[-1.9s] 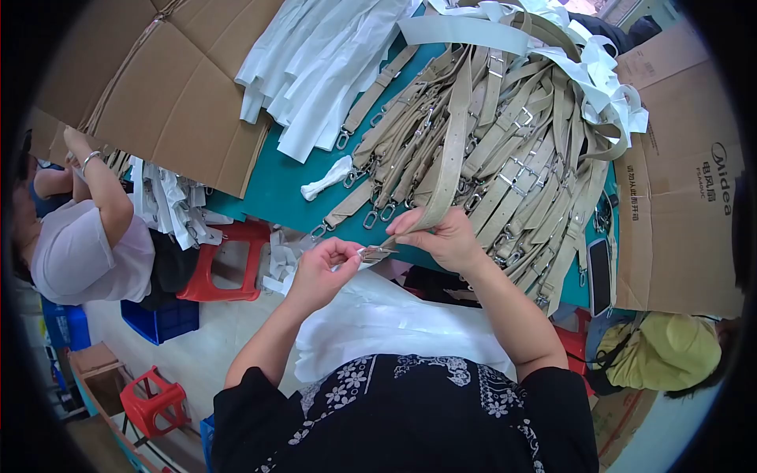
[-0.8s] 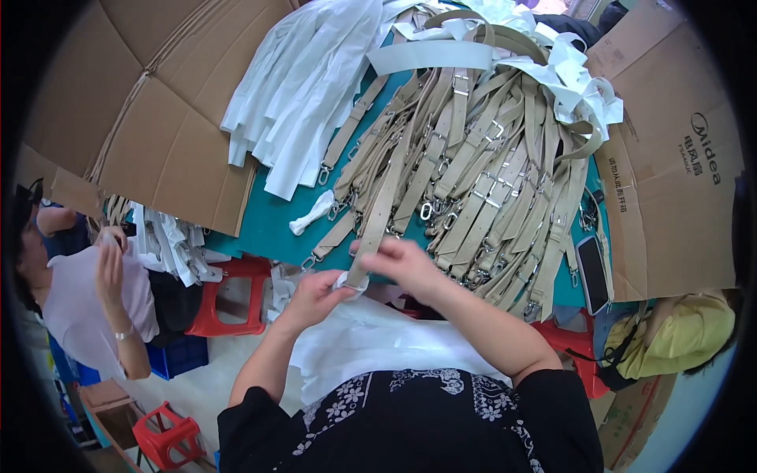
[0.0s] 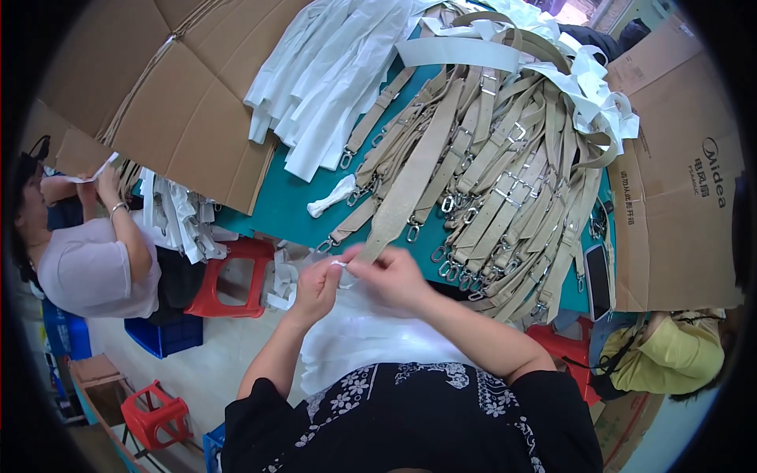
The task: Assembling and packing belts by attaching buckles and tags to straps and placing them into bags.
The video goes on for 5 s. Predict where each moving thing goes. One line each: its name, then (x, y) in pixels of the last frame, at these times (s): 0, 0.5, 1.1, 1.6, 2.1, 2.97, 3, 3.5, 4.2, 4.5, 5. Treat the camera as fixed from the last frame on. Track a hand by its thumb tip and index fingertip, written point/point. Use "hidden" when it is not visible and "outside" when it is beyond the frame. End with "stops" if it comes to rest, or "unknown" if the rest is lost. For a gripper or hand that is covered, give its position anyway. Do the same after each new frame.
beige strap with metal clasps: (405, 199) (405, 227) (434, 235) (435, 244) (376, 260) hidden hidden hidden hidden hidden hidden
long white sleeve bag: (343, 274) (352, 296) (353, 277) (334, 274) (342, 273) (456, 324) (461, 333) (427, 352) (411, 348) (411, 348) hidden
long white sleeve bag: hidden hidden hidden hidden hidden hidden hidden hidden (396, 288) (385, 286) (325, 294)
left hand: (338, 264)/(348, 259) (344, 269)/(354, 263) (356, 273)/(350, 284) (336, 279)/(332, 287) (342, 276)/(339, 288) (312, 329)/(306, 303) (305, 337)/(295, 308) (351, 303)/(344, 305) (362, 284)/(358, 283) (375, 290)/(365, 284) (291, 328)/(292, 317)
right hand: (352, 270)/(346, 256) (355, 279)/(352, 268) (384, 265)/(377, 256) (402, 258)/(394, 241) (361, 263)/(362, 245) (591, 321)/(574, 293) (620, 320)/(609, 294) (543, 362)/(543, 365) (398, 308)/(405, 321) (394, 286)/(389, 304) (338, 291)/(326, 281)

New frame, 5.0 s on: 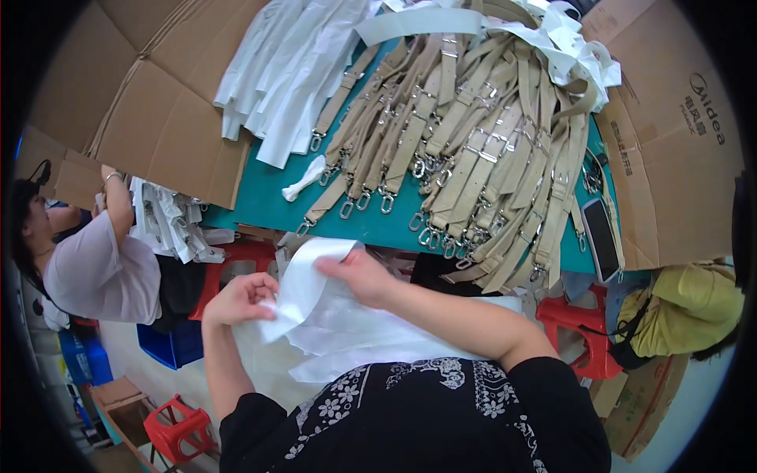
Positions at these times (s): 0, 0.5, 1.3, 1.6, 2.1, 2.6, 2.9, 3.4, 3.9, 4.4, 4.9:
long white sleeve bag: (305, 274) (333, 294) (318, 197) (320, 245) (406, 226) (410, 207) (395, 198) (380, 203) (402, 216) (397, 208) (393, 218)
beige strap with metal clasps: (448, 65) (448, 65) (448, 65) (448, 65) (448, 65) (448, 65) (449, 60) (451, 56) (483, 84) (470, 85) (430, 116)
left hand: (276, 312)/(276, 301) (298, 189)/(286, 191) (321, 178)/(339, 157) (340, 210)/(350, 197) (363, 247)/(387, 223) (395, 222)/(397, 186) (391, 191)/(394, 185) (372, 181)/(381, 181) (402, 203)/(405, 192) (395, 200)/(391, 192) (392, 191)/(394, 188)
right hand: (317, 270)/(306, 263) (322, 333)/(303, 322) (303, 358)/(301, 353) (395, 181)/(376, 187) (415, 198)/(381, 203) (421, 181)/(418, 172) (448, 74)/(464, 84) (453, 80)/(439, 88) (485, 125)/(470, 128) (453, 141)/(451, 153) (420, 150)/(414, 162)

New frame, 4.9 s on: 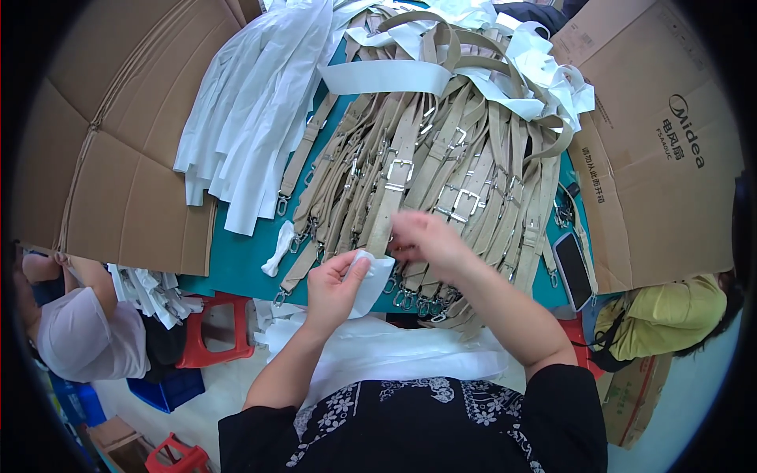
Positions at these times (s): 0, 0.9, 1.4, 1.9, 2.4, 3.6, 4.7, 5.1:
long white sleeve bag: (368, 284) (354, 286) (348, 284) (295, 301) (201, 335) (310, 282) (296, 313) (299, 308)
beige strap with metal clasps: (400, 175) (396, 173) (391, 170) (352, 202) (375, 200) (408, 184) (363, 254) (343, 259)
flat white sleeve strip: (384, 77) (384, 77) (384, 77) (384, 77) (384, 77) (384, 77) (432, 157) (415, 178)
left hand: (365, 260)/(366, 253) (353, 250)/(361, 239) (349, 248)/(352, 242) (282, 272)/(283, 277) (246, 271)/(248, 273) (300, 254)/(302, 263) (292, 284)/(298, 278) (297, 285)/(302, 278)
right hand: (390, 217)/(385, 227) (376, 229)/(374, 231) (365, 235)/(360, 222) (337, 222)/(322, 218) (401, 177)/(394, 182) (388, 200)/(387, 194) (319, 302)/(317, 288) (313, 294)/(309, 285)

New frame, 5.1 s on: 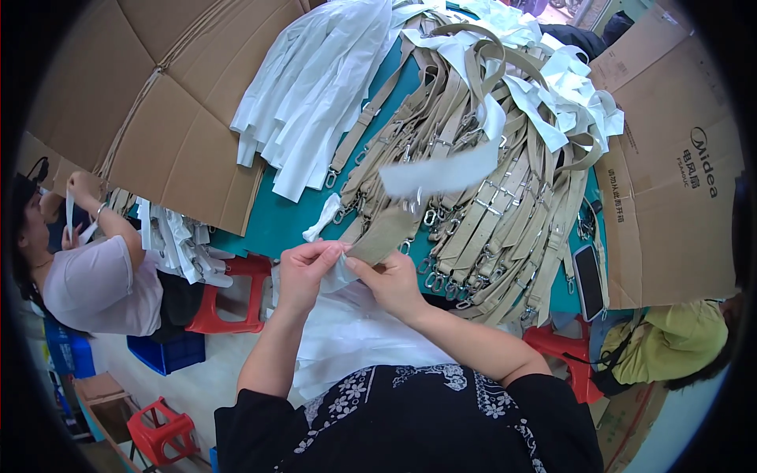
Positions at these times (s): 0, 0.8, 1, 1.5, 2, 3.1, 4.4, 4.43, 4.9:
long white sleeve bag: (336, 274) (334, 287) (330, 291) (488, 319) (425, 352) (409, 358) hidden hidden hidden
beige strap with metal clasps: (384, 234) (352, 274) (340, 273) hidden hidden hidden hidden hidden hidden
long white sleeve bag: hidden hidden hidden hidden hidden (399, 296) (411, 274) (409, 272) (379, 273)
flat white sleeve strip: (455, 173) (530, 179) stops
left hand: (338, 252)/(343, 248) (324, 273)/(325, 266) (324, 276)/(323, 278) (296, 317)/(284, 307) (353, 283)/(345, 277) (321, 233)/(314, 222) (406, 289)/(410, 243) (401, 280)/(405, 247) (376, 271)/(366, 269)
right hand: (354, 261)/(350, 253) (359, 263)/(364, 274) (345, 267)/(352, 275) (682, 286)/(680, 268) (552, 344)/(555, 341) (388, 318)/(386, 306) (398, 291)/(398, 286) (400, 294)/(401, 287) (420, 183)/(437, 189)

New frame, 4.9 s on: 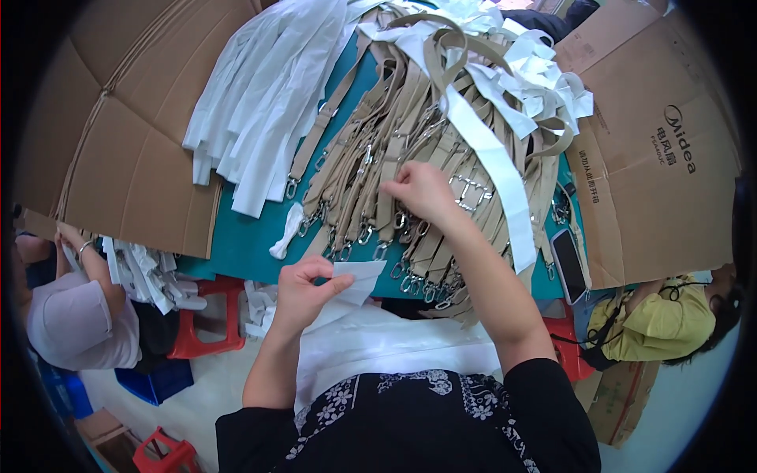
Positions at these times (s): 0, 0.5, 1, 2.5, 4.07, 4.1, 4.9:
beige strap with metal clasps: (394, 160) (418, 163) (431, 156) (393, 169) (415, 165) (418, 164) (405, 169)
left hand: (349, 282)/(338, 281) (349, 284)/(352, 285) (356, 294)/(358, 287) (339, 258)/(340, 253) (354, 253)/(350, 253) (353, 255)/(350, 255) (345, 256)/(342, 257)
right hand: (386, 185)/(404, 189) (409, 205)/(399, 211) (422, 201)/(405, 211) (386, 179)/(377, 190) (380, 234)/(365, 242) (380, 237)/(366, 245) (358, 252)/(354, 241)

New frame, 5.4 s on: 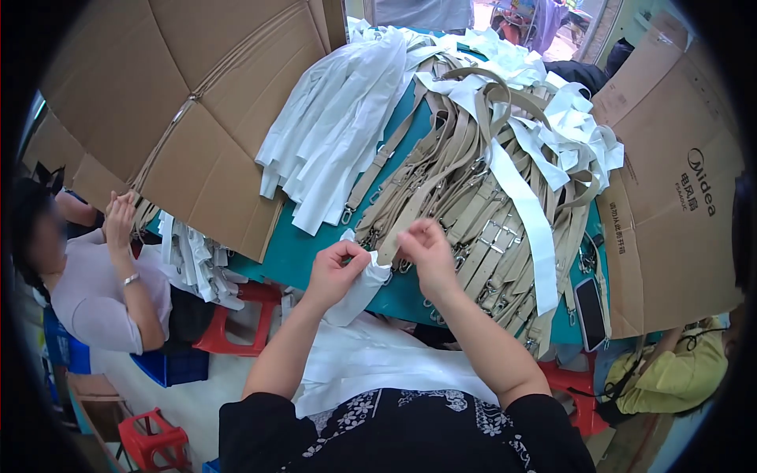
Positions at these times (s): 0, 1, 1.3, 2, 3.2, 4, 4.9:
long white sleeve bag: (358, 292) (344, 288) (322, 284) (340, 285) (331, 289) (465, 384) (425, 375)
beige strap with metal clasps: (420, 201) (401, 204) (386, 192) (388, 211) (354, 267) hidden hidden
left hand: (368, 256)/(366, 260) (339, 272)/(339, 269) (318, 258)/(319, 257) (332, 262)/(330, 267) (330, 264)/(328, 264) (303, 376)/(295, 364) (322, 252)/(312, 248)
right hand: (397, 239)/(401, 230) (357, 235)/(331, 236) (388, 171)/(338, 177) (439, 140)/(377, 142) (340, 274)/(329, 253) (631, 347)/(620, 343) (558, 286)/(570, 275)

